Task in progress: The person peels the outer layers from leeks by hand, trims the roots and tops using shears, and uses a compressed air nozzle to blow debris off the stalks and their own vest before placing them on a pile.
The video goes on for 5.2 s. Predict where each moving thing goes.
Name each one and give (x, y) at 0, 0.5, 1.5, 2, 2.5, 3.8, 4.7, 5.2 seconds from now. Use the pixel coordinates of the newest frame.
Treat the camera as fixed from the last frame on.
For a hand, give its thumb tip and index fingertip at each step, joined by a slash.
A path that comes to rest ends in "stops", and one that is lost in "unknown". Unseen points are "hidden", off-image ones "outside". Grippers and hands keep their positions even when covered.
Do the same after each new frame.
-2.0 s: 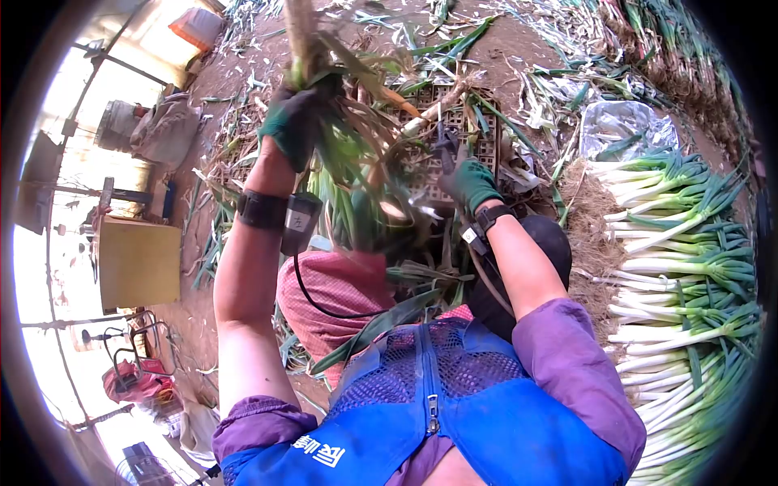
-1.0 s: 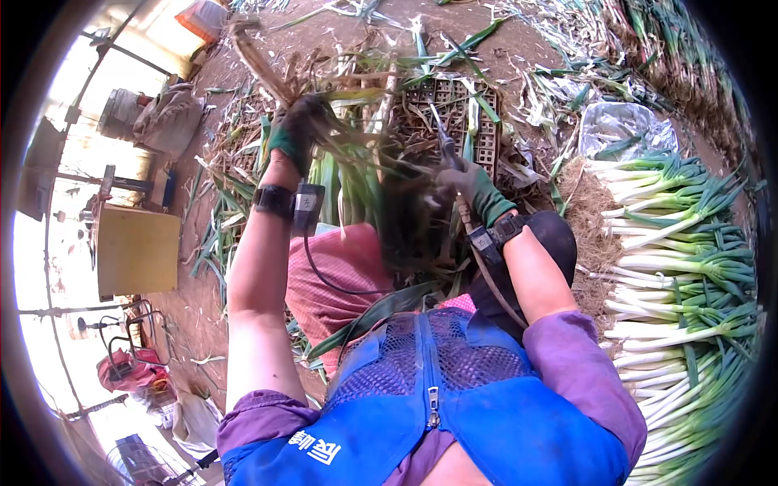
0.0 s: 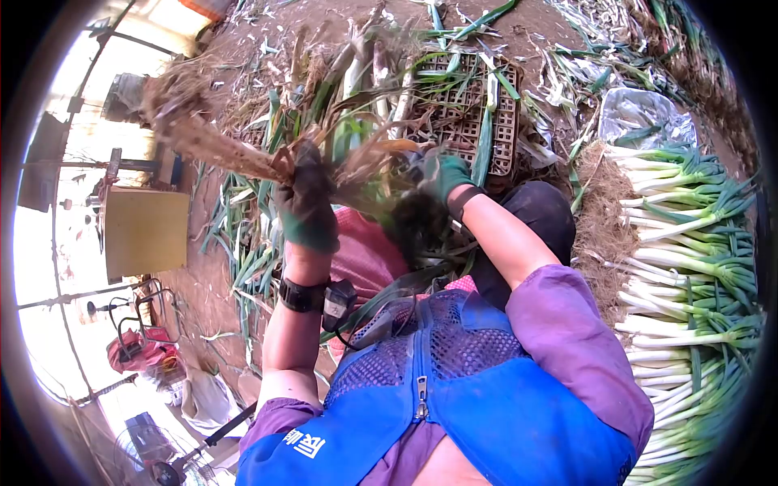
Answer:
compressed air nozzle gun: (413, 164) (446, 134) (446, 313) (459, 309) (518, 291) (478, 307) (459, 302) (451, 302)
bunch of withered leek stalks and leaves: (310, 173) (328, 168) (328, 168) (328, 168) (328, 168) hidden hidden hidden
left hand: (296, 157)/(303, 140) (256, 171)/(262, 170) (282, 266)/(291, 267) (303, 275)/(306, 266) (271, 323)/(264, 314) (346, 378)/(349, 358) (341, 368)/(345, 349) (339, 366)/(343, 349)
right hand: (425, 177)/(435, 161) (441, 166)/(436, 163) (474, 339)/(454, 311) (481, 318)/(458, 297) (534, 286)/(519, 275) (490, 302)/(472, 284) (476, 293)/(457, 278) (473, 292)/(453, 278)

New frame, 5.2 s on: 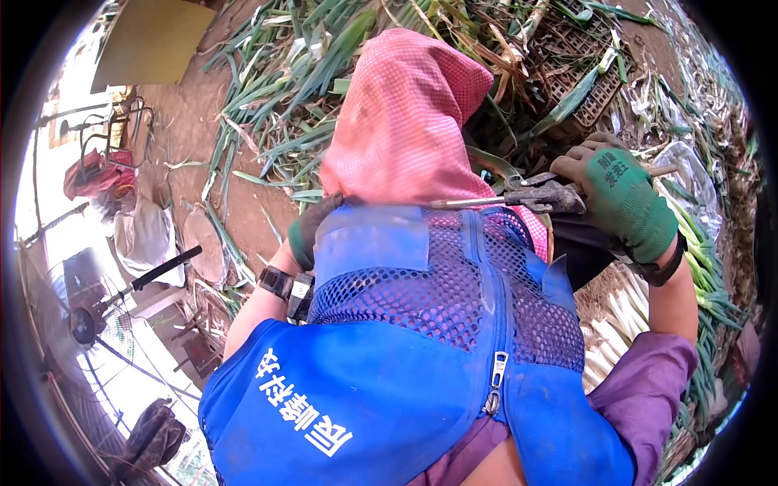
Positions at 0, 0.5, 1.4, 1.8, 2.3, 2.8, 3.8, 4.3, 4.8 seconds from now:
compressed air nozzle gun: (545, 197) (574, 212) (570, 224) (568, 226) (581, 208) (569, 217) (559, 206) (523, 201) (526, 191)
left hand: (343, 220)/(354, 201) (294, 200)/(301, 207) (315, 255)/(327, 249) (337, 207)/(332, 228) (310, 222)/(325, 212) (321, 385)/(384, 322) (315, 392)/(381, 330) stops
right hand: (573, 200)/(562, 173) (579, 213)/(571, 177) (579, 225)/(573, 180) (578, 218)/(573, 182) (593, 213)/(588, 171) (585, 225)/(577, 186) (583, 206)/(567, 172) (550, 191)/(537, 168) (552, 188)/(537, 161)

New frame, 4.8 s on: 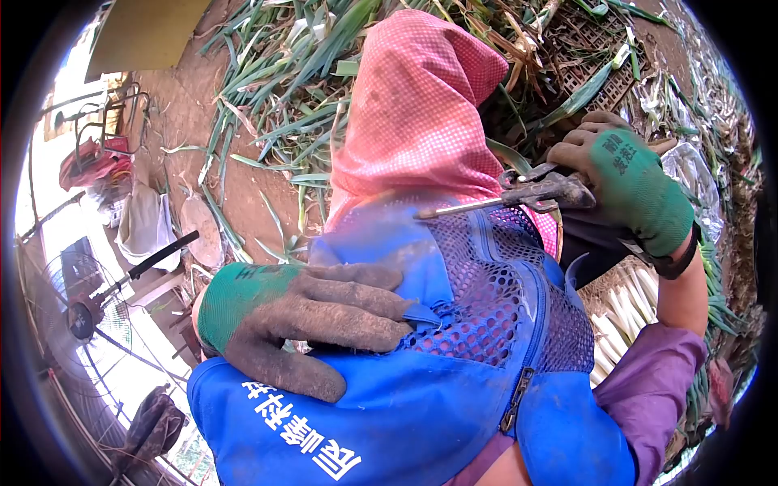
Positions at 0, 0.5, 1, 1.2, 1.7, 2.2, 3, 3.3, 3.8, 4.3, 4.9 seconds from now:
compressed air nozzle gun: (545, 191) (575, 216) (577, 215) (578, 211) (576, 205) (565, 209) (560, 193) (564, 193) (565, 179) (566, 198) (578, 227)
left hand: (326, 403)/(393, 340) (321, 417)/(381, 356) (324, 416)/(387, 354) (322, 415)/(389, 356) (333, 398)/(389, 312) (351, 390)/(394, 267) (348, 387)/(393, 295) (346, 389)/(395, 289) (346, 391)/(394, 291) (327, 232)/(336, 231) (356, 197)/(358, 203)
right hand: (571, 189)/(557, 160) (591, 223)/(581, 179) (590, 217)/(581, 182) (593, 209)/(581, 174) (590, 209)/(578, 169) (585, 200)/(571, 169) (591, 187)/(574, 160) (598, 185)/(580, 162) (598, 174)/(580, 149) (577, 208)/(568, 166) (588, 226)/(581, 181)

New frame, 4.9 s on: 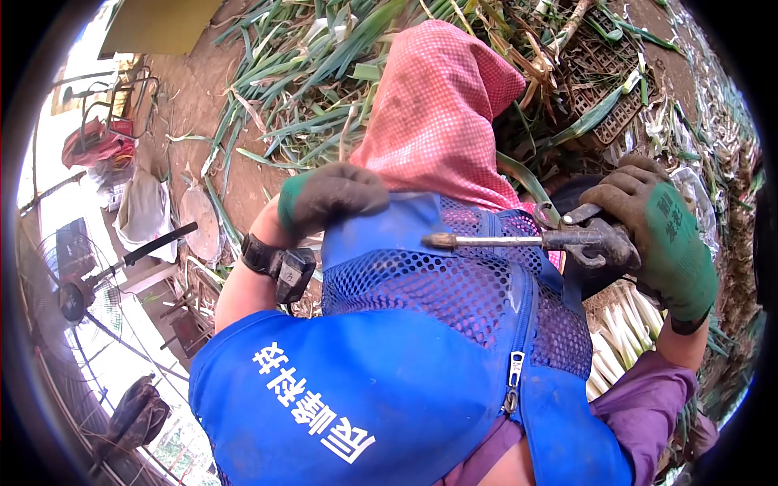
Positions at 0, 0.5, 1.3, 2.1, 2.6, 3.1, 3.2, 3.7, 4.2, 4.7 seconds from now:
compressed air nozzle gun: (590, 243) (607, 252) (630, 295) (591, 255) (598, 236) (536, 227) (544, 215) (547, 216) (528, 221) (509, 221)
left hand: (381, 199)/(380, 206) (351, 172)/(367, 168) (374, 160)/(388, 150) (396, 263)/(415, 251) (350, 248)/(378, 218) (377, 337)/(418, 313) (378, 337)/(417, 312) (382, 336)/(425, 307) (386, 337)/(426, 307) (390, 345)/(432, 306)
right hand: (599, 242)/(595, 201) (607, 250)/(606, 212) (638, 303)/(640, 288) (620, 269)/(616, 244) (608, 253)/(608, 224) (563, 226)/(559, 206) (567, 225)/(564, 201) (573, 220)/(569, 198) (556, 215)/(550, 195) (545, 199)/(533, 191)

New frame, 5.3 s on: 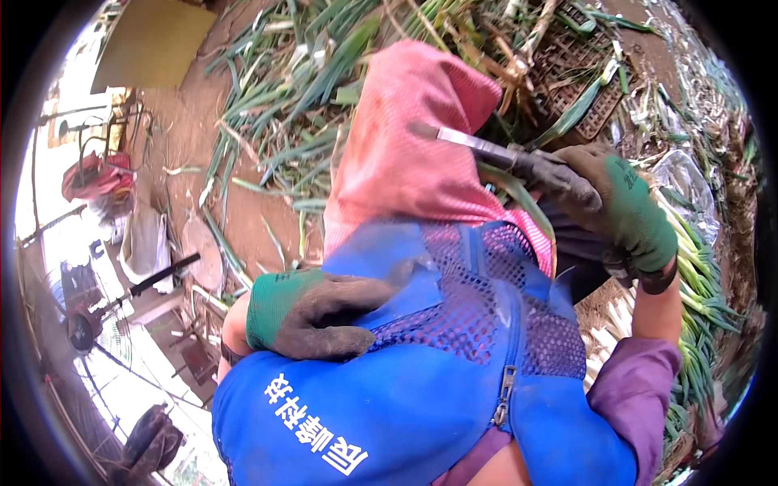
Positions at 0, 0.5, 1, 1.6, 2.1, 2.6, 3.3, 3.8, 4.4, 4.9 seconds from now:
compressed air nozzle gun: (547, 173) (629, 135) (599, 132) (607, 136) (606, 145) (552, 140) stops
bunch of withered leek stalks and leaves: (444, 27) (444, 27) (464, 17) outside (592, 57) hidden hidden hidden hidden hidden
bunch of green leeks: (531, 46) (531, 46) (531, 46) (531, 46) (531, 46) (576, 84) (574, 62) (545, 46) (562, 44) (526, 28)
peeled outer leek leaves: hidden hidden hidden hidden hidden (603, 68) (628, 24) (698, 78) hidden (603, 57)
left hand: (368, 344)/(402, 295) (538, 90)/(513, 57) (470, 38)/(444, 30) outside (576, 51)/(561, 37) (600, 94)/(598, 81) (591, 63)/(591, 60) (560, 39)/(560, 39) (572, 38)/(564, 23) (555, 19)/(551, 23)
right hand: (558, 199)/(559, 163) (628, 141)/(617, 133) (616, 121)/(606, 124) (628, 122)/(619, 123) (629, 132)/(625, 132) (593, 73)/(600, 64) (641, 29)/(639, 21) unknown

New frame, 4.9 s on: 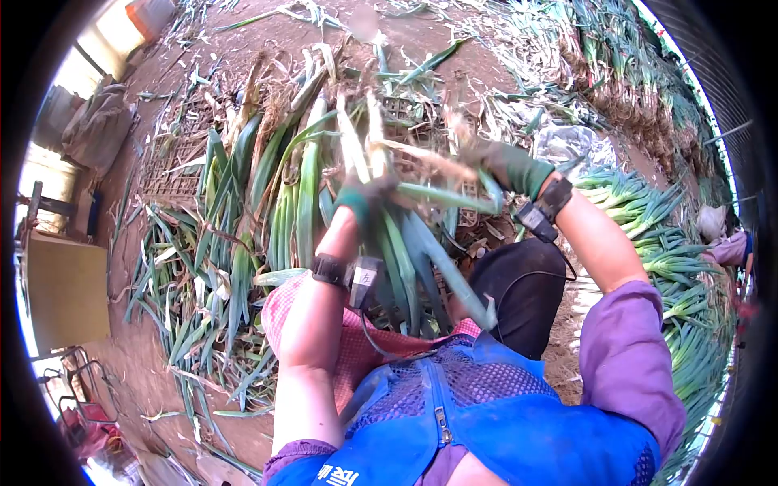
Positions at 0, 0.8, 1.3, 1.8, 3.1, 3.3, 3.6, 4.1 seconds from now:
compressed air nozzle gun: (445, 248) (445, 248) hidden hidden (485, 237) (474, 250) (455, 263) (492, 224)
bunch of green leeks: (371, 176) (385, 196) (387, 212) (422, 207) (407, 197) (391, 173) (401, 165) (421, 197)
peeled outer leek leaves: (450, 168) (470, 165) stops
left hand: (395, 176)/(393, 175) (403, 200)/(398, 194) (398, 219)/(404, 224) (430, 221)/(424, 225) (411, 211)/(413, 219) (393, 179)/(403, 188) (399, 175)/(407, 177) (424, 212)/(430, 220)
right hand: (467, 155)/(464, 159) (431, 182)/(429, 183) (427, 253)/(450, 229) (447, 243)/(447, 243) (478, 255)/(478, 244) (470, 276)/(474, 251) (455, 293)/(473, 254) (491, 239)/(480, 213)

